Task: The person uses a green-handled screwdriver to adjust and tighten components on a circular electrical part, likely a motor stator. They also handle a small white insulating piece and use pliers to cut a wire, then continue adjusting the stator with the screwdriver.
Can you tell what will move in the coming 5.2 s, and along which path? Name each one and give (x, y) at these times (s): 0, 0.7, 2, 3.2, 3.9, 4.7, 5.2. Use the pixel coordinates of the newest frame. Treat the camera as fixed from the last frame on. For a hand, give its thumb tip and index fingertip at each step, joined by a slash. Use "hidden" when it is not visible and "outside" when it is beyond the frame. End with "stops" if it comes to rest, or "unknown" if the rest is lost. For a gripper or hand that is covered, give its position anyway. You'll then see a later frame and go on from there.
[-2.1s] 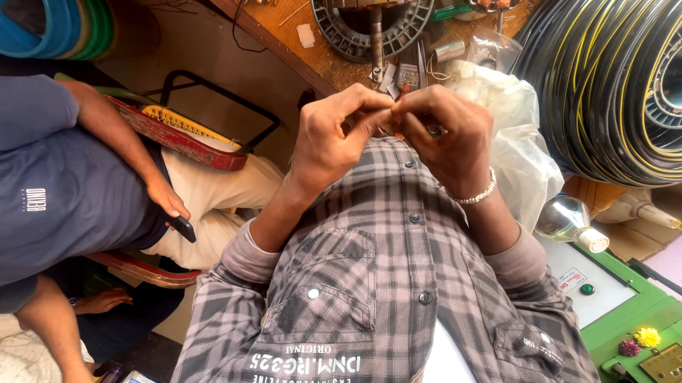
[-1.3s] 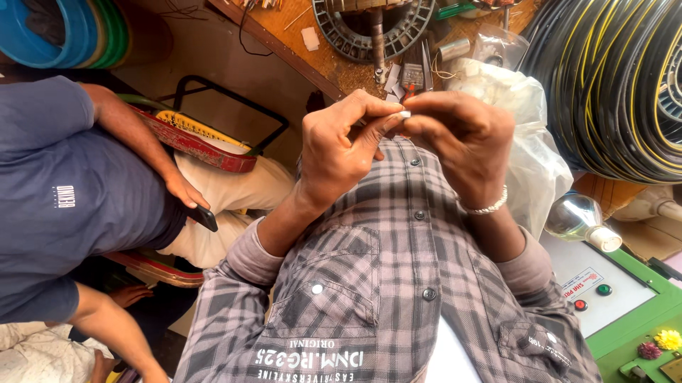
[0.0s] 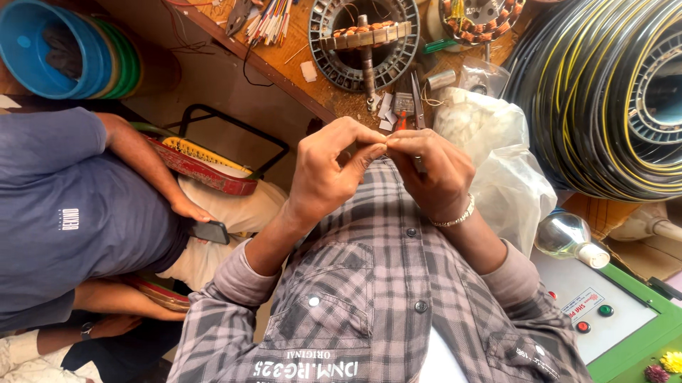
small white insulating piece: (386, 139) (393, 146) (391, 157) (373, 79) (370, 79) (366, 51) (366, 53)
left hand: (383, 145)/(381, 138) (387, 147)/(385, 141) (388, 167)/(397, 144) (366, 61)/(363, 30) (366, 51)/(374, 18) (360, 46)/(363, 23) (360, 46)/(363, 25)
right hand: (386, 143)/(397, 142) (398, 149)/(398, 135) (403, 154)/(402, 154) (382, 80)/(386, 78) (382, 73)/(385, 70) (377, 48)/(377, 50) (373, 52)/(376, 52)

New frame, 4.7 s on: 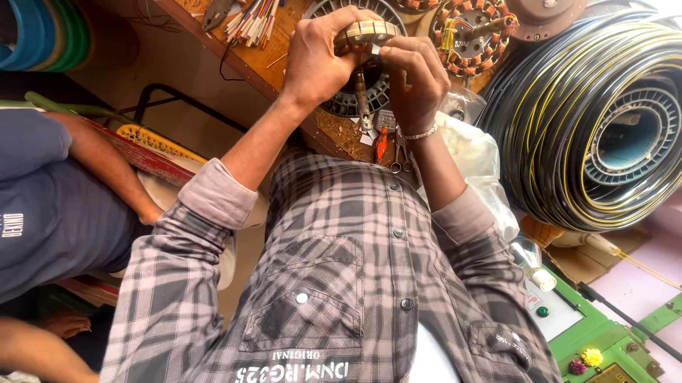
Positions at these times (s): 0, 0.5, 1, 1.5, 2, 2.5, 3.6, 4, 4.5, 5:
small white insulating piece: (375, 49) (376, 51) (374, 48) (369, 50) (365, 52) (357, 53) hidden hidden (358, 67) hidden
copper-wound motor stator with shaft: (364, 35) (365, 35) (361, 39) (367, 42) (365, 45) (355, 46) (355, 51) (357, 61) (354, 55) (356, 55)
left hand: (370, 43)/(378, 21) (370, 43)/(378, 22) (364, 57)/(375, 23) (367, 62)/(376, 36) (366, 62)/(372, 36) (358, 61)/(366, 40) (350, 70)/(362, 41) (343, 75)/(368, 42) (366, 74)/(347, 39) (365, 70)/(348, 43)
right hand: (386, 48)/(387, 50) (382, 52)/(387, 51) (383, 50)/(387, 46) (377, 53)/(379, 49) (377, 64)/(368, 52) (362, 65)/(356, 53) (369, 73)/(354, 56) (358, 79)/(365, 67) (356, 73)/(365, 35) (361, 70)/(365, 36)

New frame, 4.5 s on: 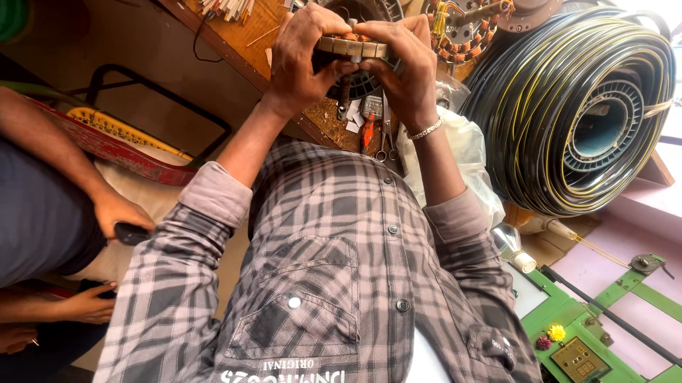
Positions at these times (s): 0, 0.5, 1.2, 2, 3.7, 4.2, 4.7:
small white insulating piece: (356, 60) hidden hidden (373, 49) hidden hidden hidden
copper-wound motor stator with shaft: (353, 47) (354, 46) (362, 53) (370, 43) hidden hidden hidden
green-handled screwdriver: hidden hidden (420, 36) (420, 36) (456, 103) (441, 91) (426, 80)
left hand: (364, 67)/(345, 29) (364, 63)/(346, 33) (372, 64)/(353, 37) (372, 58)/(361, 23) unknown
right hand: (354, 65)/(364, 26) (359, 63)/(363, 26) (369, 73)/(375, 34) (383, 73)/(403, 45) (452, 101)/(477, 92) (417, 90)/(481, 83) (400, 82)/(436, 75)

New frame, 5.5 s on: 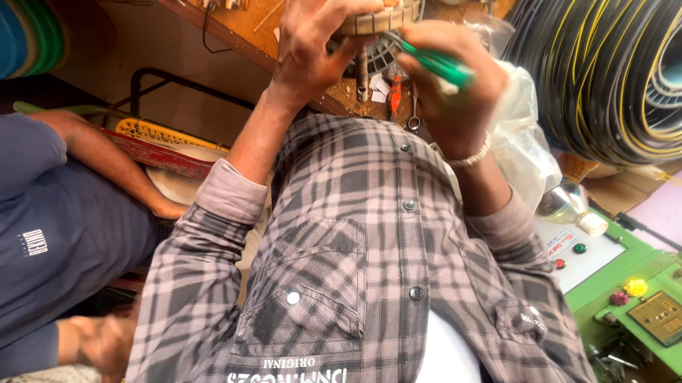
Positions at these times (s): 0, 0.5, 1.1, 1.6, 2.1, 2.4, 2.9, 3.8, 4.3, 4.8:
copper-wound motor stator with shaft: (375, 18) (364, 20) (361, 20) (360, 20) (360, 12) (361, 13) (359, 14) (374, 9) (385, 13) (395, 17)
green-handled screwdriver: (428, 59) (453, 20) (442, 47) (440, 38) (428, 39) (416, 22) (415, 19) (520, 49) (479, 46) (477, 48)
left hand: (374, 38)/(366, 5) (370, 38)/(353, 2) (364, 40)/(358, 9) (363, 45)/(358, 13) (363, 43)/(356, 18) (365, 46)/(361, 19) (364, 43)/(361, 15) (354, 23)/outside (369, 36)/outside (381, 22)/outside
right hand: (402, 52)/(423, 37) (423, 23)/outside (407, 46)/(427, 28) (403, 44)/(424, 22) (389, 41)/(414, 21) (382, 32)/(404, 2) (382, 27)/(400, 5) (494, 45)/(501, 36) (459, 44)/(474, 24) (453, 45)/(465, 29)

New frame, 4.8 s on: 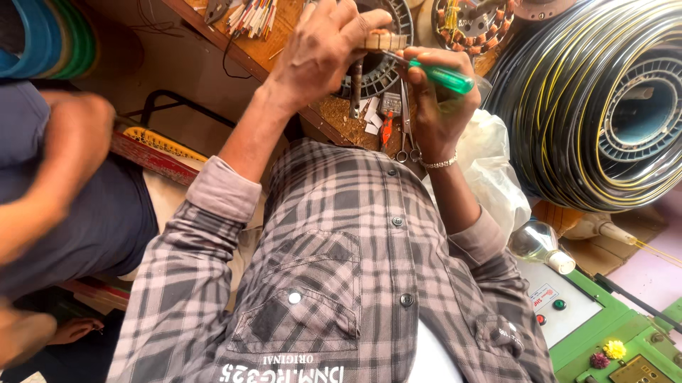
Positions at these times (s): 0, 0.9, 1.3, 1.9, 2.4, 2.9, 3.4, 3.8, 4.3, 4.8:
copper-wound motor stator with shaft: (370, 41) (362, 32) (359, 28) (353, 18) (355, 19) (357, 26) (359, 33) (361, 38) (366, 34) (351, 17)
green-handled screwdriver: (432, 72) (464, 75) (434, 69) (401, 57) (466, 49) (445, 51) (420, 47) stops
left hand: (359, 46)/(378, 18) (354, 45)/(360, 3) (347, 42)/(353, 13) (346, 34)/outside (349, 38)/(360, 3) unknown
right hand: (412, 67)/(422, 56) (459, 71)/(458, 65) (410, 68)/(421, 54) (372, 47)/(378, 38) (453, 43)/(453, 39) (433, 46)/(434, 40) (437, 43)/(441, 50) (381, 47)/(384, 43) unknown

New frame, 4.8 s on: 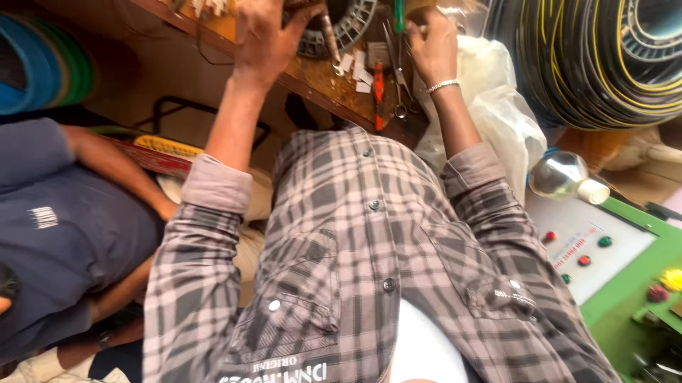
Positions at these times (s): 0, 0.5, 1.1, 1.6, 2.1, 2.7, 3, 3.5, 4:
copper-wound motor stator with shaft: (318, 3) outside outside (320, 4) outside outside outside outside outside
green-handled screwdriver: (400, 13) (386, 25) outside outside outside outside outside outside outside
left hand: (318, 8)/outside (313, 6)/outside (321, 17)/outside (324, 22)/outside (318, 14)/outside (323, 14)/outside (321, 19)/outside (322, 14)/outside (315, 16)/outside
right hand: (405, 16)/(412, 9) (389, 41)/(390, 20) (413, 0)/outside (387, 6)/outside (365, 2)/outside outside outside outside outside

